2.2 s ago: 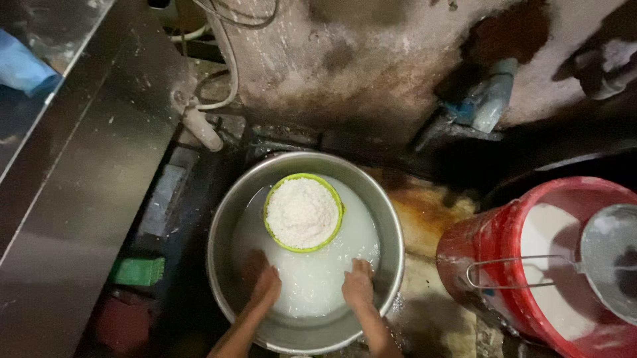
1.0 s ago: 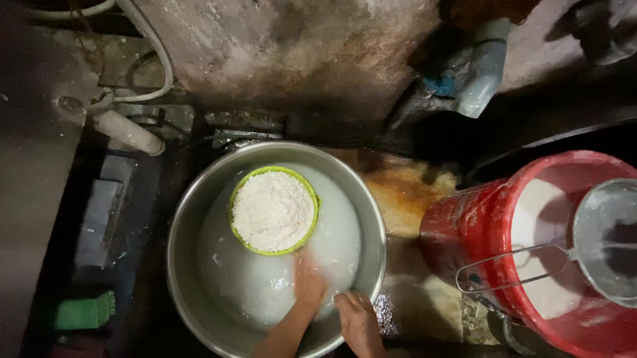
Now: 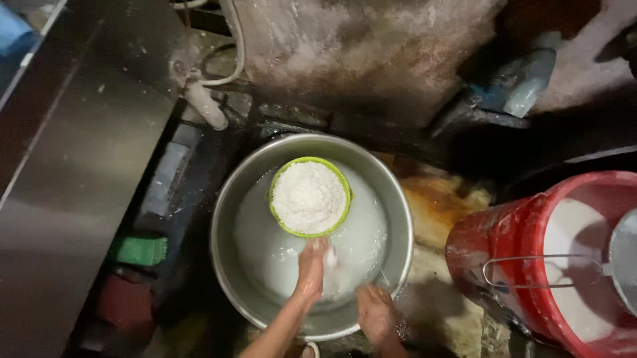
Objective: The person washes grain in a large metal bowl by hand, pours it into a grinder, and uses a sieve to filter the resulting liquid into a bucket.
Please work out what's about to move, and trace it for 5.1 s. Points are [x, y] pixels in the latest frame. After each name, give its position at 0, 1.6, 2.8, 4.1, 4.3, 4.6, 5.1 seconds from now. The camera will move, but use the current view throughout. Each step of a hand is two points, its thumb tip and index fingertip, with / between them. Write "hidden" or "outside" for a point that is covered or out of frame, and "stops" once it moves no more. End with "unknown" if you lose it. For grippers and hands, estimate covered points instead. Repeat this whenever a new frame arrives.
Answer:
left hand: [326, 241]/[328, 243] [361, 269]/[350, 243] [315, 233]/[316, 247] [348, 248]/[355, 232] [357, 227]/[365, 219] [332, 250]/[338, 246] [321, 257]/[319, 266]

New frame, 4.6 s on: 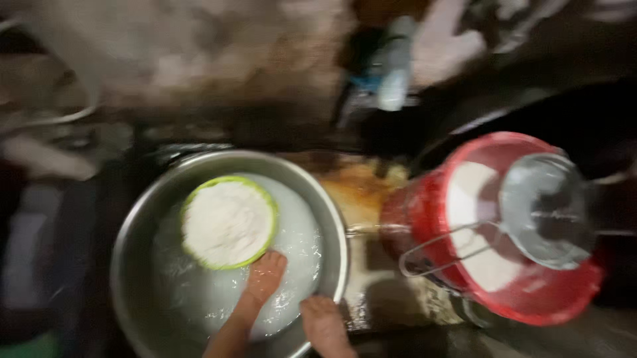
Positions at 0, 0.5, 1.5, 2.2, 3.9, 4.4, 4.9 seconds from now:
left hand: [273, 265]/[279, 258] [258, 283]/[258, 292] [234, 286]/[236, 291] [268, 262]/[277, 255] [267, 298]/[232, 276] [296, 254]/[292, 245] [291, 272]/[298, 265]
right hand: [305, 314]/[305, 315] [304, 309]/[302, 310] [302, 308]/[301, 314] [301, 308]/[298, 304] [305, 310]/[299, 316] [305, 311]/[298, 307] [302, 309]/[299, 310]

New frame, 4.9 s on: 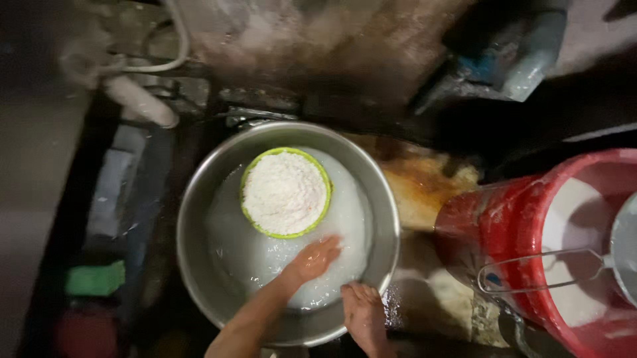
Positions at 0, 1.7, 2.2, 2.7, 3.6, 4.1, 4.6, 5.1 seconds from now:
left hand: [333, 254]/[340, 249] [322, 282]/[313, 255] [330, 209]/[337, 202] [319, 267]/[321, 264] [294, 229]/[303, 215] [285, 255]/[281, 251] [259, 230]/[269, 237] [302, 273]/[314, 264]

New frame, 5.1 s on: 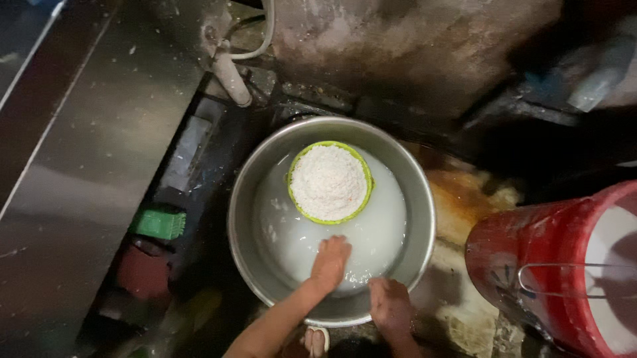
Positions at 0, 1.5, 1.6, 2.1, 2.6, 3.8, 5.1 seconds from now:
metal sieve with wire handle: [582, 280] [582, 280] [582, 280] [582, 280] [582, 280] outside outside
left hand: [331, 260]/[344, 253] [347, 268]/[355, 244] [352, 261]/[352, 244] [342, 242]/[337, 229] [355, 255]/[347, 257] [553, 289]/[541, 285] outside
right hand: [370, 285]/[369, 285] [372, 284]/[368, 284] [374, 284]/[370, 291] [373, 284]/[370, 288] [370, 305]/[370, 301] outside/[627, 271] outside

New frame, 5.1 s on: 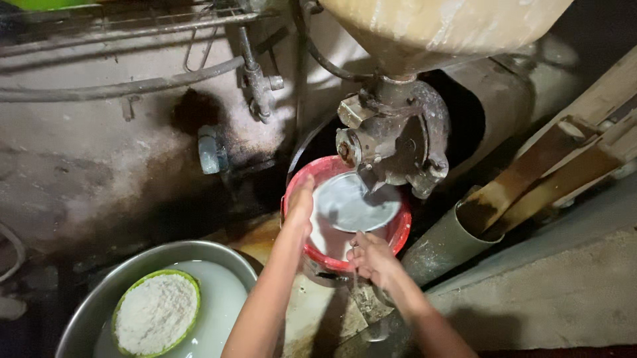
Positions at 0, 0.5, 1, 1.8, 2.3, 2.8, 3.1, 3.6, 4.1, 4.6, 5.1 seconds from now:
metal sieve with wire handle: [358, 203] [363, 199] [354, 200] [354, 196] [355, 197] [361, 198] [368, 196] stops
left hand: [314, 175]/[308, 179] [322, 179]/[318, 198] [323, 180]/[316, 199] [325, 186]/[316, 204] [325, 186]/[315, 203] [328, 191]/[316, 202] [332, 190]/[325, 200] [340, 191]/[324, 204] [332, 190]/[319, 206] [325, 184]/[316, 204] [328, 181]/[320, 203]

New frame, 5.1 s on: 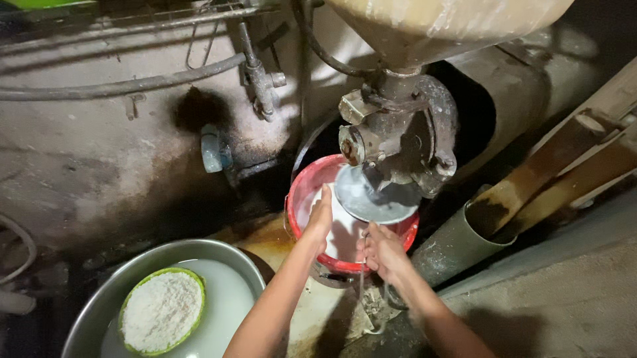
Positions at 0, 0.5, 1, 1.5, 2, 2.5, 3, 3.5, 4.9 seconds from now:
left hand: [330, 178]/[322, 201] [333, 182]/[322, 201] [331, 179]/[323, 200] [311, 166]/[314, 179] [315, 172]/[314, 181] [320, 184]/[316, 185] [320, 196]/[323, 198] [324, 198]/[325, 198] [323, 315]/[325, 296]
right hand: [372, 224]/[363, 233] [368, 219]/[361, 228] [372, 221]/[365, 230] [371, 221]/[363, 230] [377, 222]/[371, 231] [375, 225]/[371, 233] [377, 223]/[375, 237] [384, 223]/[385, 235] [367, 227]/[365, 238]

